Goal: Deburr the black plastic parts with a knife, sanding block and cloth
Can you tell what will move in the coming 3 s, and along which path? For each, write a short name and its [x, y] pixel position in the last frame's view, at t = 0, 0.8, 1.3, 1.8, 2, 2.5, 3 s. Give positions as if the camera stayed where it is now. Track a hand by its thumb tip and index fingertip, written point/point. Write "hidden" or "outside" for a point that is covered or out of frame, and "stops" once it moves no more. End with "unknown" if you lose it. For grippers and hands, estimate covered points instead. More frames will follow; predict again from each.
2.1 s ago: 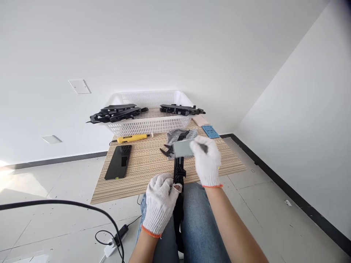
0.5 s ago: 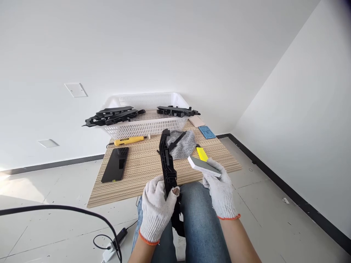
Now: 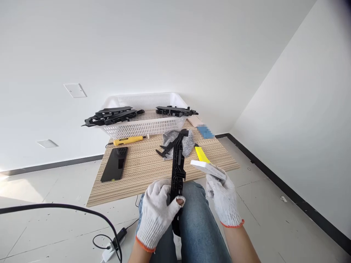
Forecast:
long black plastic part: [177, 178] [177, 178] [176, 169] [177, 179] [175, 179] [171, 161] [166, 176]
grey and white sanding block: [208, 170] [197, 183] [195, 181] [186, 167] [183, 168] [169, 174] [167, 162]
left hand: [177, 195]/[171, 195] [170, 195]/[172, 196] [171, 184]/[171, 183] [171, 189]/[166, 183] [170, 194]/[167, 193] [168, 196]/[169, 191] [165, 189]/[168, 190]
right hand: [204, 174]/[206, 169] [196, 188]/[197, 184] [197, 186]/[197, 183] [186, 166]/[187, 163] [186, 166]/[187, 162] [177, 169]/[178, 165] [173, 161]/[174, 157]

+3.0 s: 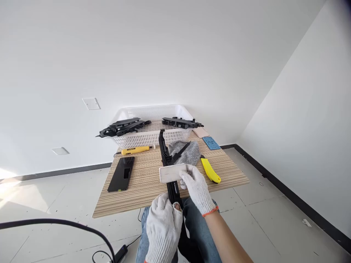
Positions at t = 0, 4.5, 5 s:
left hand: [171, 202]/[174, 203] [184, 211]/[182, 221] [183, 209]/[183, 221]

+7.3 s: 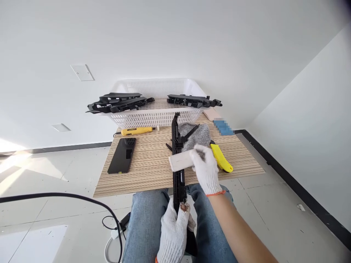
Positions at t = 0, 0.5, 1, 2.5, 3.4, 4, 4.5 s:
grey and white sanding block: [183, 160] [180, 159] [177, 158] hidden [177, 157] [171, 161] [175, 160]

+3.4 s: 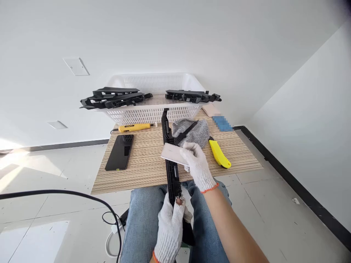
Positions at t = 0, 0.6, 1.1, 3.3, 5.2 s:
grey and white sanding block: [175, 154] [169, 158] [174, 157] [182, 156] [200, 140]
right hand: [178, 152]/[182, 150] [184, 148]/[187, 146] [190, 148]/[194, 145] [184, 161]/[190, 148] unknown

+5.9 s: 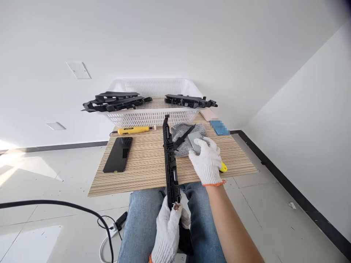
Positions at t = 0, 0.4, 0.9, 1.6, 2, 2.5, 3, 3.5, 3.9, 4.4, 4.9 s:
long black plastic part: [172, 174] [171, 175] [170, 180] [170, 168] [169, 167] [167, 161] [171, 175] [170, 175] [164, 159] [167, 176] [168, 178]
grey and white sanding block: [196, 142] [203, 149] [181, 170] [181, 175] [179, 175] [169, 187] [188, 166] [198, 158] [165, 188] [182, 167] [183, 173]
right hand: [192, 151]/[193, 142] [217, 147]/[208, 146] [188, 149]/[188, 150] [186, 153]/[185, 156] [185, 153]/[184, 157] [170, 163]/[169, 165] [199, 147]/[196, 151] [203, 144]/[203, 146] [166, 165]/[165, 165] [190, 149]/[190, 150] [192, 156]/[192, 153]

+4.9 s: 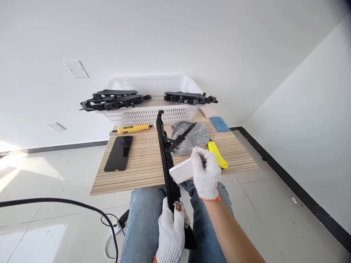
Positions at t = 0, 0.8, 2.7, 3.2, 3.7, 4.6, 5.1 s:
long black plastic part: [168, 175] [168, 153] [170, 145] [167, 143] [165, 143] hidden hidden
grey and white sanding block: [184, 170] [186, 155] hidden hidden [185, 153] [188, 151] [188, 151]
left hand: [181, 201]/[179, 207] [176, 178]/[175, 181] [170, 195]/[165, 170] [169, 190]/[165, 171] [169, 192]/[166, 171] unknown
right hand: [193, 153]/[192, 150] [189, 152]/[198, 141] unknown

